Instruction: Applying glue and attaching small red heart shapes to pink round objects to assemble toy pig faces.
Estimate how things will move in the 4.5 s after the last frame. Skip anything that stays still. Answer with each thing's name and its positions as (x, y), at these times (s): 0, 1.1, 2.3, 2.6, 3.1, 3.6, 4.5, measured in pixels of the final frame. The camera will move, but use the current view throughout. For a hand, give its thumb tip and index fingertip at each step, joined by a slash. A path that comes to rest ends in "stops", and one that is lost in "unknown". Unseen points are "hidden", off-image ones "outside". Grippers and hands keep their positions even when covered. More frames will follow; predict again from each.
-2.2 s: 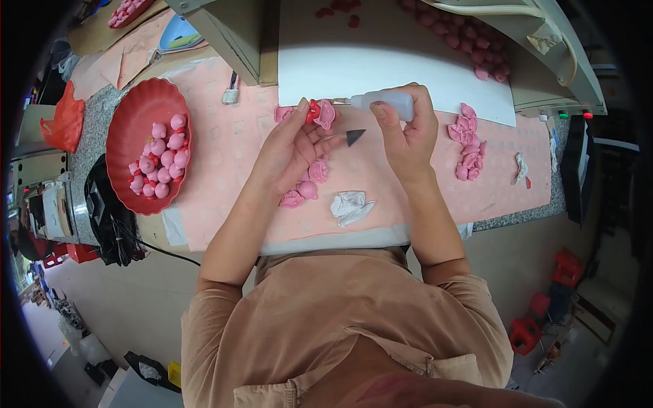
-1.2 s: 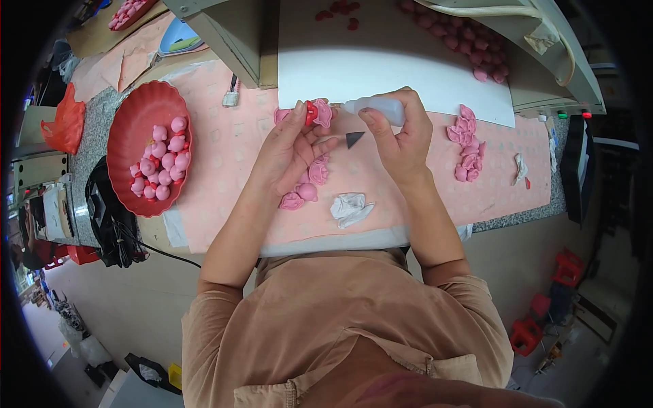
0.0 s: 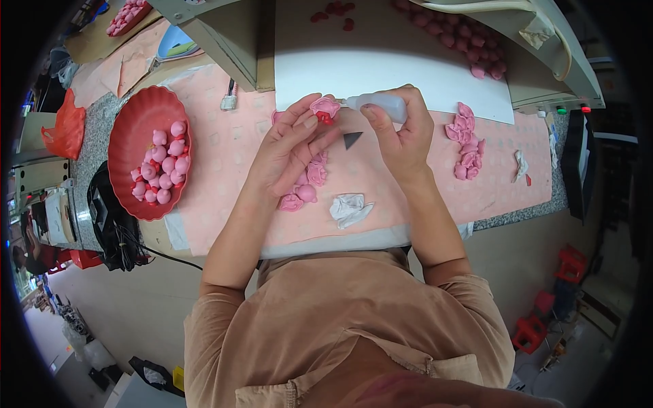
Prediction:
translucent glue bottle: (383, 106) hidden (378, 108) (378, 110) (380, 112) (480, 145) (411, 130)
pink toy half with red feet: (324, 108) hidden (314, 100) (317, 103) (320, 103) (298, 95) (312, 96)
pink domed toy half: (460, 172) (460, 172) (460, 172) (460, 172) (460, 172) (464, 167) (379, 128)

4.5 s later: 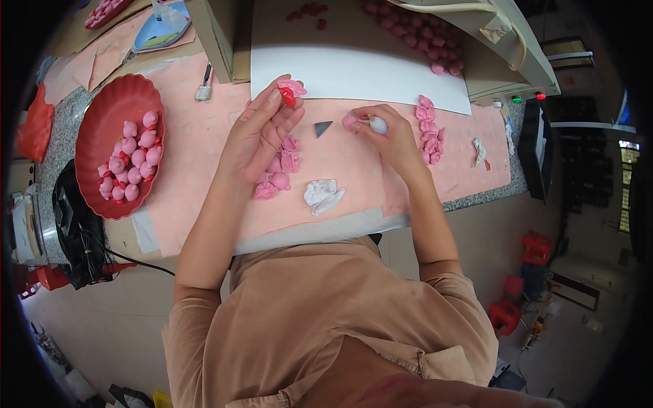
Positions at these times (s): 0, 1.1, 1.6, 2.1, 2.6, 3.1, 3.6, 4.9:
translucent glue bottle: (377, 125) (340, 113) (336, 118) stops
pink toy half with red feet: (290, 92) (295, 107) (295, 112) (292, 109) hidden hidden hidden (298, 107)
pink domed toy half: (350, 122) (305, 102) (299, 105) (290, 102) (298, 111) (296, 106) (296, 105) (303, 104)
left hand: (272, 93)/(287, 80) (282, 102)/(299, 95) (287, 107)/(298, 95) (279, 112)/(281, 95) (278, 128)/(281, 113) (278, 123)/(279, 113) (277, 123)/(278, 113) (293, 118)/(287, 100)
right hand: (360, 127)/(360, 115) (308, 117)/(306, 92) (305, 123)/(301, 96) (297, 119)/(297, 92) (307, 119)/(302, 107) (308, 118)/(304, 105) (305, 116)/(304, 106) (301, 119)/(297, 95)

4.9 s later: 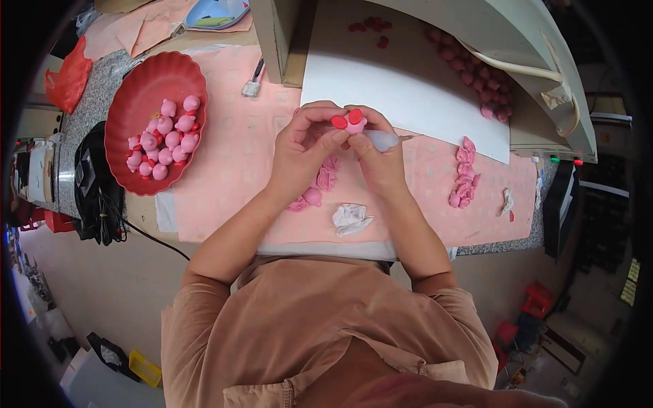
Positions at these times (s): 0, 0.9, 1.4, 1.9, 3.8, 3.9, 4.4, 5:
translucent glue bottle: (382, 141) (386, 128) (385, 128) (384, 131) (381, 127) (380, 128) (385, 132) (385, 138)
pink domed toy half: (356, 124) (351, 114) (349, 118) (350, 121) (341, 123) (342, 121) (348, 121) (350, 128)
left hand: (341, 132)/(339, 112) (328, 114)/(335, 104) (332, 119)/(337, 112) (333, 124)/(336, 116) (325, 112)/(331, 114) (325, 111)/(332, 113) (334, 122)/(338, 111) (339, 131)/(338, 124)
right hand: (349, 135)/(349, 108) (359, 120)/(348, 102) (358, 124)/(349, 115) (356, 128)/(349, 119) (355, 120)/(346, 110) (355, 121)/(346, 110) (358, 127)/(354, 116) (356, 134)/(353, 121)

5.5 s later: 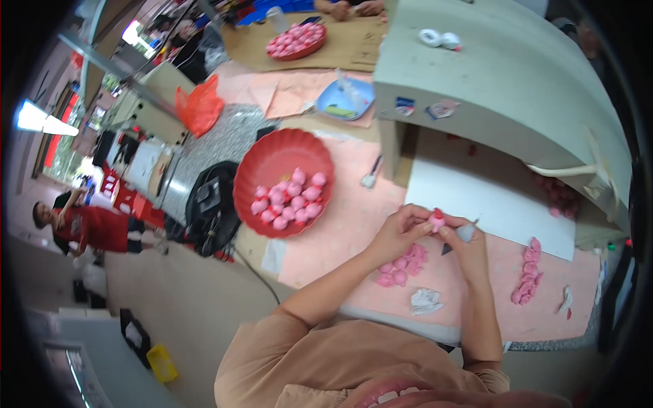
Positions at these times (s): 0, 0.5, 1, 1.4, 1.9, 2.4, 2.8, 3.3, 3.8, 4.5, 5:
pink toy half with red feet: (436, 218) (428, 217) (429, 213) (429, 213) (428, 215) (426, 219) (426, 223) (425, 224) (428, 218) (420, 220) (316, 190)
pink domed toy half: (438, 221) (429, 219) (431, 217) (431, 217) (430, 218) (429, 220) (428, 224) (427, 225) (431, 218) (423, 217) (318, 187)
left hand: (428, 225)/(430, 217) (426, 222)/(426, 208) (426, 220)/(428, 210) (426, 217)/(425, 213) (425, 217)/(424, 214) (423, 217)/(428, 211) (424, 219)/(426, 217) (421, 220)/(424, 218) (423, 220)/(428, 212) (425, 224)/(428, 216) (331, 188)/(327, 173)

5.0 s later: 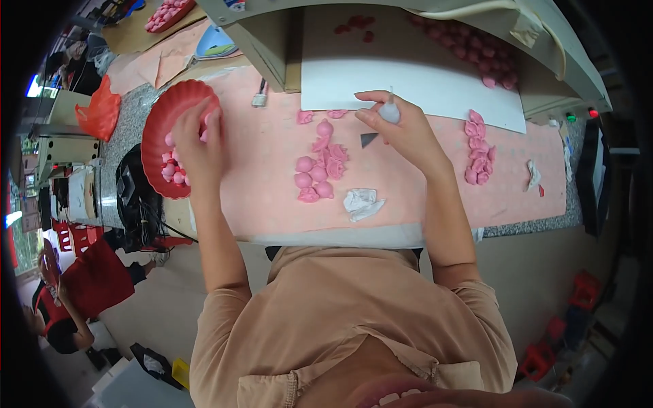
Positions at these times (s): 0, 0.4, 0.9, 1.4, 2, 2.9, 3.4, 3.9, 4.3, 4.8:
translucent glue bottle: (389, 112) (399, 58) (374, 46) (368, 103) (374, 104) (370, 98) (370, 102) (367, 104) (371, 105) (363, 101)
pink hollow toy half: (305, 117) (301, 110) (280, 101) (292, 99) (307, 97) (323, 93) (329, 93) (330, 95) (335, 104) (330, 90)
small red toy feet piece: (368, 37) (368, 37) (358, 41) (344, 96) (344, 99) (343, 94) (346, 95) (344, 97) (347, 100) (343, 93)
left hand: (216, 112)/(208, 99) (302, 113)/(299, 105) (275, 98)/(278, 96) (334, 97)/(337, 101) (306, 97)/(311, 65) (317, 86)/(325, 76) (332, 95)/(325, 101) (333, 99)/(325, 104) (335, 100)/(328, 107) (332, 94)/(327, 104)
right hand: (365, 115)/(361, 101) (391, 57)/(387, 43) (365, 50)/(364, 41) (342, 106)/(340, 86) (344, 106)/(339, 92) (343, 98)/(340, 89) (344, 99)/(341, 94) (342, 101)/(337, 99) (346, 104)/(341, 104) (343, 95)/(334, 98)

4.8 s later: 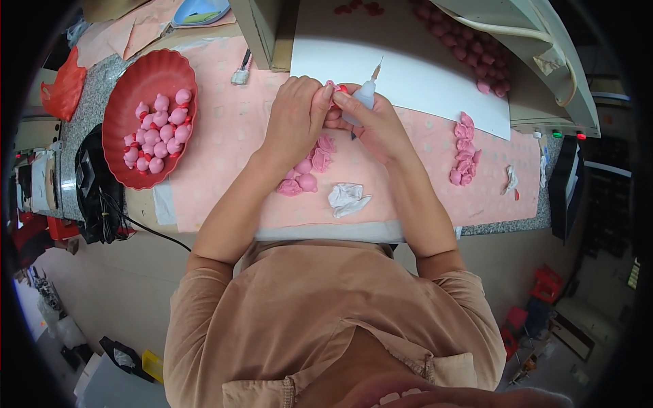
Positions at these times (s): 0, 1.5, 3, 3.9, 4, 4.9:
translucent glue bottle: (361, 101) (378, 102) (405, 100) stops
pink hollow toy half: (330, 86) (327, 75) (343, 104) stops
small red toy feet piece: (340, 89) (318, 79) (333, 100) stops
left hand: (330, 90)/(321, 99) (297, 70)/(318, 60) (322, 88)/(347, 96) stops
right hand: (342, 92)/(329, 93) (358, 111)/(367, 99) (386, 98)/(399, 94) stops

